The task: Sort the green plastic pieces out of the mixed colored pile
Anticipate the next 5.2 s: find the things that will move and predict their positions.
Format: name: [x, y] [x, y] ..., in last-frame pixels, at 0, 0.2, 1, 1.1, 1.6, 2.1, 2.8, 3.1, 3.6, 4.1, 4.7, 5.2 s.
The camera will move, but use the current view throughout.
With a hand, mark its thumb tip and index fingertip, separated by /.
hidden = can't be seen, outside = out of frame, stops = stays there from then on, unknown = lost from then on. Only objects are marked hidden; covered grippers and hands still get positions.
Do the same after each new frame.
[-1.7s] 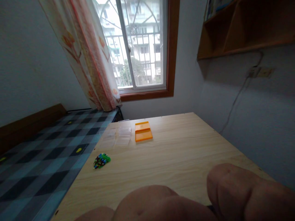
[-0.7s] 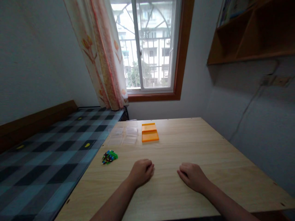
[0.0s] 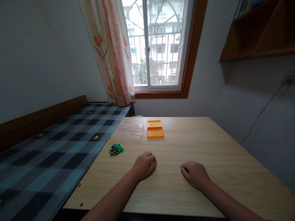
open orange plastic case: [155, 130] [155, 130] [155, 130] [155, 130] [155, 130] [154, 128] [152, 150] [139, 162] [114, 161] [120, 157] stops
pile of mixed colored plastic pieces: [116, 149] [116, 149] [124, 151] [129, 153] [158, 166] [169, 174] [165, 168] stops
left hand: [157, 162]/[154, 163] [139, 153]/[139, 154] [128, 153]/[129, 145] [132, 154]/[133, 146] [158, 170]/[163, 160] [173, 185]/[176, 168] [139, 149]/[141, 149] [126, 165]/[127, 160] [101, 163]/[103, 161] [145, 161]/[150, 157] [155, 163]/[164, 162] [159, 165]/[168, 163]
right hand: [183, 166]/[187, 174] [183, 167]/[187, 174] [182, 167]/[186, 174] [180, 162]/[184, 169] [169, 142]/[165, 136] [161, 136]/[160, 137] [164, 170]/[165, 176] [145, 190]/[147, 195] [178, 163]/[173, 165] [174, 161]/[167, 162] [175, 163]/[170, 165] [176, 158]/[169, 157]

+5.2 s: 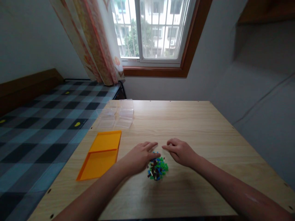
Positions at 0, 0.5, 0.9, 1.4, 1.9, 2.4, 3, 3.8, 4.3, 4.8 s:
bunch of green plastic pieces: hidden hidden [161, 149] [162, 149] [159, 142] [159, 138] stops
left hand: [150, 159]/[160, 156] [147, 160]/[159, 157] [146, 163]/[158, 161] [153, 153]/[157, 153] [152, 147]/[154, 146] [157, 165]/[160, 164] [153, 162]/[161, 163] [151, 161]/[159, 158] [150, 163]/[159, 162] [151, 162]/[160, 160]
right hand: [169, 150]/[162, 150] [168, 162]/[159, 163] [169, 153]/[161, 154] [168, 147]/[165, 142] [159, 146]/[158, 141] [170, 168]/[167, 165] [172, 167]/[169, 165] [177, 164]/[175, 163] [175, 156]/[171, 154] [175, 163]/[171, 161]

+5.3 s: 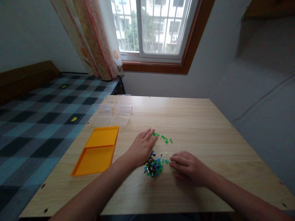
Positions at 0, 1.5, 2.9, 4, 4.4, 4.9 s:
left hand: [152, 147]/[158, 139] [147, 146]/[152, 144] [146, 166]/[158, 165] [149, 166]/[158, 165] [149, 167]/[158, 165] [154, 164]/[156, 164]
right hand: [176, 175]/[170, 166] [172, 147]/[166, 145] [175, 151]/[171, 149] [167, 165]/[165, 163] [167, 165]/[163, 162] [164, 168]/[162, 166]

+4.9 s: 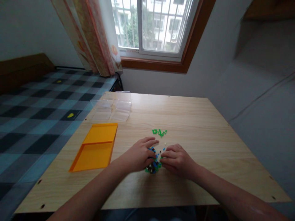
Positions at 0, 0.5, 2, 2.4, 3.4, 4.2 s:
left hand: [153, 161]/[155, 160] [156, 159]/[154, 161] [141, 158]/[147, 157] [140, 158]/[148, 158] [146, 135]/[149, 135] [142, 177]/[144, 176]
right hand: [162, 164]/[161, 163] [166, 168]/[166, 170] [164, 159]/[158, 160] [164, 161]/[158, 161] [169, 143]/[164, 138] [166, 176]/[161, 175]

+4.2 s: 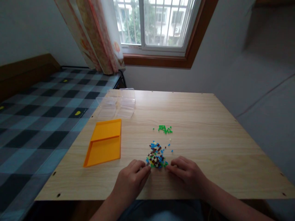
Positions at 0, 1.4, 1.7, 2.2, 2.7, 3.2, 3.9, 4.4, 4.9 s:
left hand: [148, 170]/[150, 170] [148, 173]/[152, 172] [149, 174]/[151, 174] [139, 174]/[142, 176] [144, 141]/[143, 143] [146, 149]/[149, 150] [142, 162]/[147, 163] [145, 159]/[150, 160] [146, 157]/[147, 161]
right hand: [171, 170]/[167, 169] [171, 170]/[167, 166] [172, 170]/[168, 166] [176, 171]/[173, 171] [180, 138]/[177, 138] [169, 154]/[164, 152] [162, 158]/[155, 156] [160, 154]/[154, 152] [160, 155]/[156, 157]

